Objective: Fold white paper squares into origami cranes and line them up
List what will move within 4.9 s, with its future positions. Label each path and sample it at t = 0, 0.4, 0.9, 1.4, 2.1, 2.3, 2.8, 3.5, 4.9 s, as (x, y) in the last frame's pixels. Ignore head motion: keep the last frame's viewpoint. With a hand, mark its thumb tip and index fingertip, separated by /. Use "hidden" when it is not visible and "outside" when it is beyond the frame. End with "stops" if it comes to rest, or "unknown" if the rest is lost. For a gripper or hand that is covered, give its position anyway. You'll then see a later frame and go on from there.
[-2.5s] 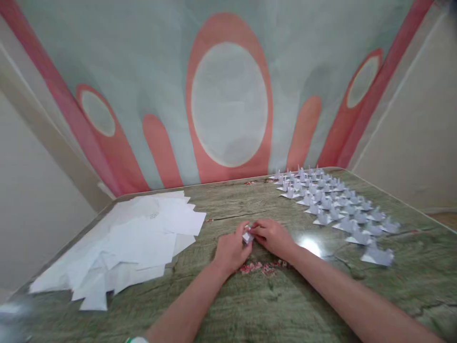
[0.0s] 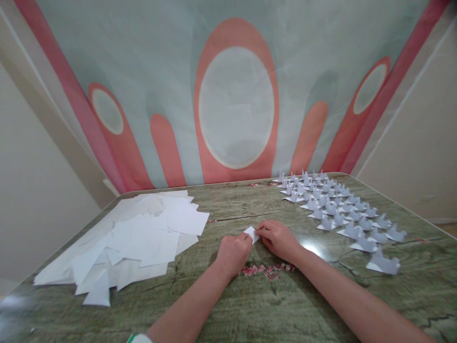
left hand: (250, 245)/(248, 246) (247, 245)/(256, 235) (247, 246)/(256, 236) (242, 258)/(251, 246) (243, 258)/(251, 245) (243, 258)/(252, 246) (240, 252)/(251, 247) (246, 244)/(251, 235) (244, 240)/(251, 235)
right hand: (264, 235)/(255, 235) (261, 236)/(255, 236) (262, 234)/(255, 235) (260, 239)/(256, 239) (264, 236)/(257, 237) (264, 236)/(257, 238) (260, 236)/(253, 232) (259, 236)/(253, 233) (253, 235)/(250, 237)

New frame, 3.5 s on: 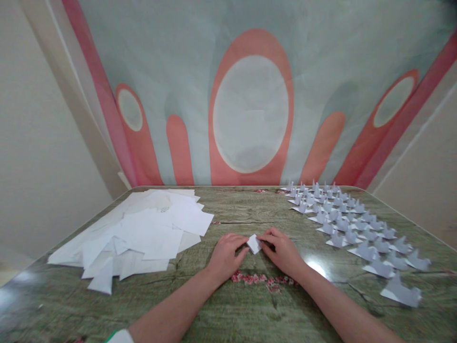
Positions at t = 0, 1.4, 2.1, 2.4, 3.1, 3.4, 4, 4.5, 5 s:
left hand: (249, 250)/(255, 241) (247, 246)/(255, 241) (250, 245)/(254, 243) (254, 244)/(254, 241) (257, 245)/(256, 241) (255, 246)/(256, 241) (256, 243)/(256, 241) stops

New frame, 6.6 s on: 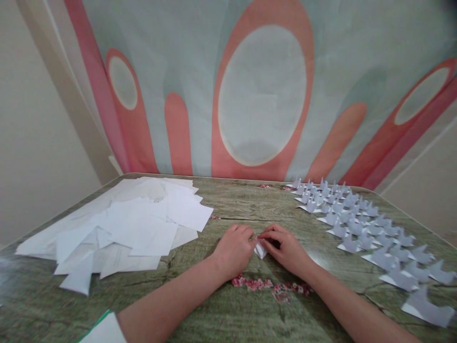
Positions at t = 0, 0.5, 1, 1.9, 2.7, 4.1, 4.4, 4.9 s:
small folded white paper: (261, 248) (260, 248) (260, 248) (260, 245) (259, 247) (254, 232) stops
left hand: (253, 247)/(257, 244) (257, 256)/(263, 250) (255, 266)/(265, 251) (262, 274)/(262, 270) (263, 260)/(261, 251) (254, 235)/(255, 235) (254, 235)/(256, 235) (252, 236)/(252, 225)
right hand: (264, 241)/(258, 242) (262, 242)/(257, 240) (262, 241)/(257, 240) (266, 234)/(260, 232) (263, 243)/(265, 245) (258, 241)/(260, 244) (258, 240)/(260, 251) (265, 236)/(264, 239)

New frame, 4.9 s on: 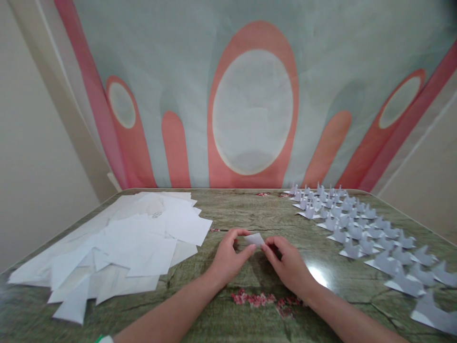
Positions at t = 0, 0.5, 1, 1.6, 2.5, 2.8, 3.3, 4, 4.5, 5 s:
small folded white paper: (253, 240) (257, 245) (257, 248) (256, 248) (257, 248) (257, 248) (256, 248) stops
left hand: (253, 247)/(251, 236) (257, 253)/(261, 247) (253, 254)/(261, 248) (253, 255)/(260, 246) (253, 254)/(258, 246) (253, 254)/(258, 246) (254, 253)/(259, 246) (258, 260)/(260, 244) (255, 257)/(261, 245) (250, 256)/(258, 243)
right hand: (265, 247)/(265, 250) (266, 253)/(267, 259) (269, 246)/(267, 248) (268, 249)/(261, 250) (269, 250)/(261, 251) (269, 249)/(262, 251) (267, 252)/(260, 254) (263, 253)/(260, 258) stops

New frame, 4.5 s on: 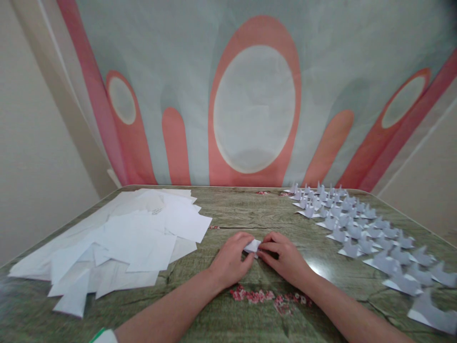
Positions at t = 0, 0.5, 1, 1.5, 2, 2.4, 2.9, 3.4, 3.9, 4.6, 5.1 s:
left hand: (253, 255)/(260, 243) (249, 253)/(257, 241) (248, 253)/(256, 240) (249, 252)/(256, 239) (246, 253)/(256, 238) (249, 251)/(255, 237) (250, 251)/(254, 238) stops
right hand: (260, 253)/(256, 252) (261, 254)/(255, 255) (259, 255)/(255, 251) (259, 255)/(254, 252) (254, 262)/(251, 252) (252, 263)/(251, 252) (262, 256)/(252, 252) (261, 242)/(257, 242) (258, 241)/(253, 242) (255, 242)/(251, 241) (253, 243)/(251, 242)

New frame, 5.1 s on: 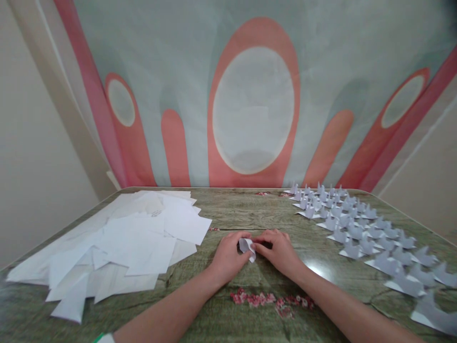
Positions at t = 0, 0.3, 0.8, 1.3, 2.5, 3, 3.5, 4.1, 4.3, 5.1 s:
left hand: (251, 252)/(252, 237) (251, 252)/(252, 237) (252, 245)/(254, 239) (253, 246)/(258, 241) (251, 252)/(257, 241) (254, 256)/(257, 241) (252, 253)/(258, 243) (253, 252)/(258, 245) (252, 253)/(259, 246) (251, 254)/(256, 249)

